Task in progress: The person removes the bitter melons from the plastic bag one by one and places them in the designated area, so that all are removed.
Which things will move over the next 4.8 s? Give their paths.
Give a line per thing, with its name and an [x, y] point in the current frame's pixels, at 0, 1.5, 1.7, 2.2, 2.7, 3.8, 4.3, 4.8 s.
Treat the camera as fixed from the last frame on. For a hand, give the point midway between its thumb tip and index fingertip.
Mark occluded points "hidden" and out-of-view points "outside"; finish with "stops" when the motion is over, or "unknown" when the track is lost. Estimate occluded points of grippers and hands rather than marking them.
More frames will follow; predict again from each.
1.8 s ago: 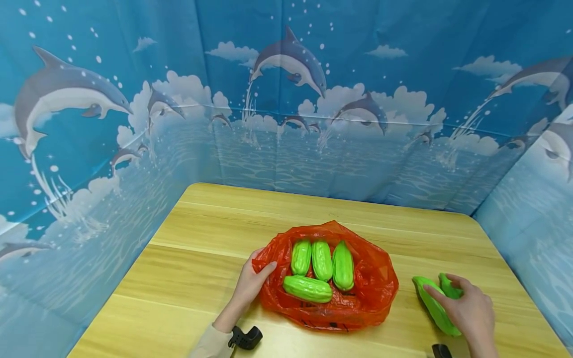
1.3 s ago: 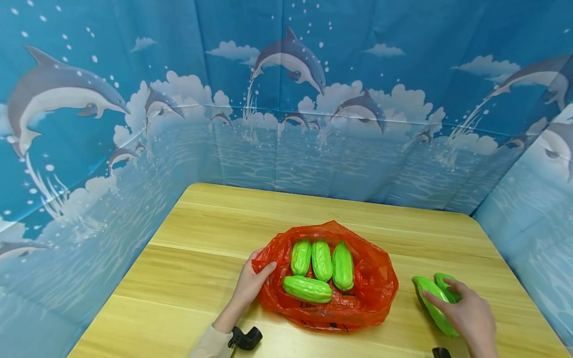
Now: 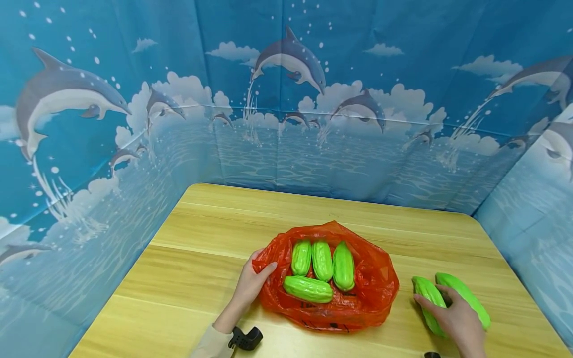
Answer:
green bitter melon: [432, 305] [431, 283] [431, 279] [429, 267] [428, 259] [412, 246] [398, 243] [378, 246]
right hand: [437, 290] [440, 268] [439, 265] [439, 254] [438, 248] [423, 235] [407, 232] [386, 237]

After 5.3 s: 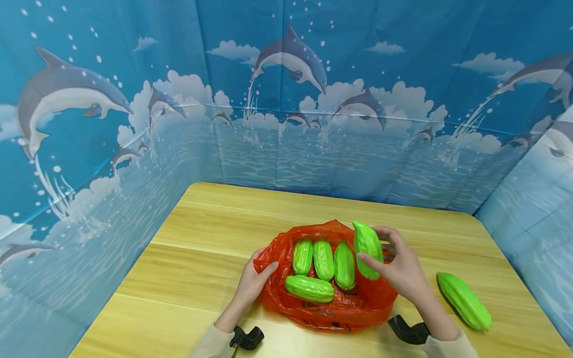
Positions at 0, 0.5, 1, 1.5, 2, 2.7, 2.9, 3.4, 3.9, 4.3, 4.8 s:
green bitter melon: [368, 251] [358, 261] [353, 270] [350, 280] [350, 282] [350, 284] [350, 285] [352, 288] [353, 290] stops
right hand: [374, 242] [361, 252] [356, 263] [353, 275] [352, 278] [353, 284] [353, 285] [356, 288] [359, 291] stops

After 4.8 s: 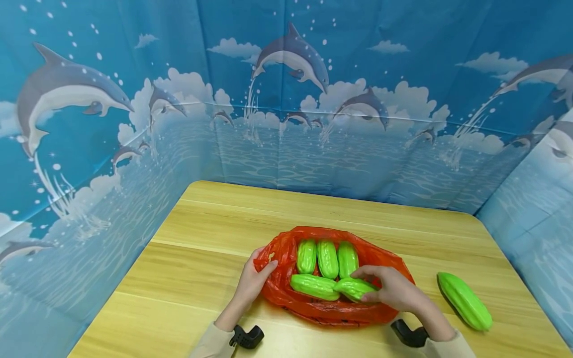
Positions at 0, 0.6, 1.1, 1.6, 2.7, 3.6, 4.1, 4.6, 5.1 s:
right hand: [363, 289] [365, 289] [366, 292] [366, 290] [370, 268] [402, 243] [420, 241] [436, 242] [444, 246]

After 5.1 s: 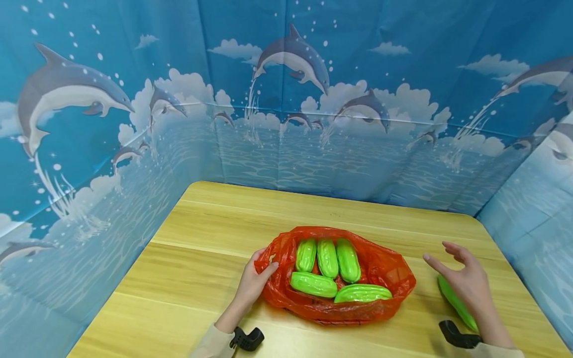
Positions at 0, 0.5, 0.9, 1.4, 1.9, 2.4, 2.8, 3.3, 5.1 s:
right hand: [445, 249] [451, 254] [455, 259] [458, 266] [461, 270] [461, 274] [460, 276] [461, 280] [464, 286]

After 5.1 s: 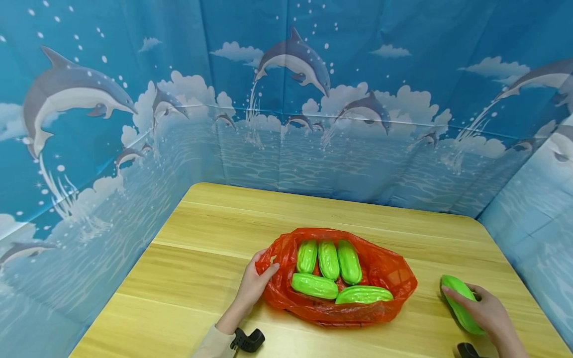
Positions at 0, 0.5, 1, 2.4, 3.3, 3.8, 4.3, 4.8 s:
green bitter melon: [463, 304] hidden hidden [457, 280] [451, 268] [447, 260] [437, 252] [417, 246]

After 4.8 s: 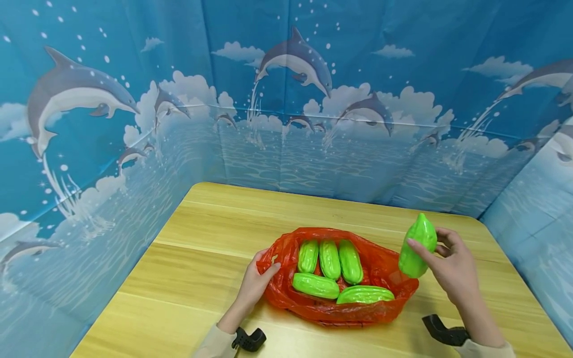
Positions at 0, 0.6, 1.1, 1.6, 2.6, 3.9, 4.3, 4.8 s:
green bitter melon: [418, 247] [392, 249] [377, 256] [373, 260] [370, 267] [370, 271] stops
right hand: [428, 236] [399, 238] [384, 247] [379, 251] [375, 257] [378, 259] stops

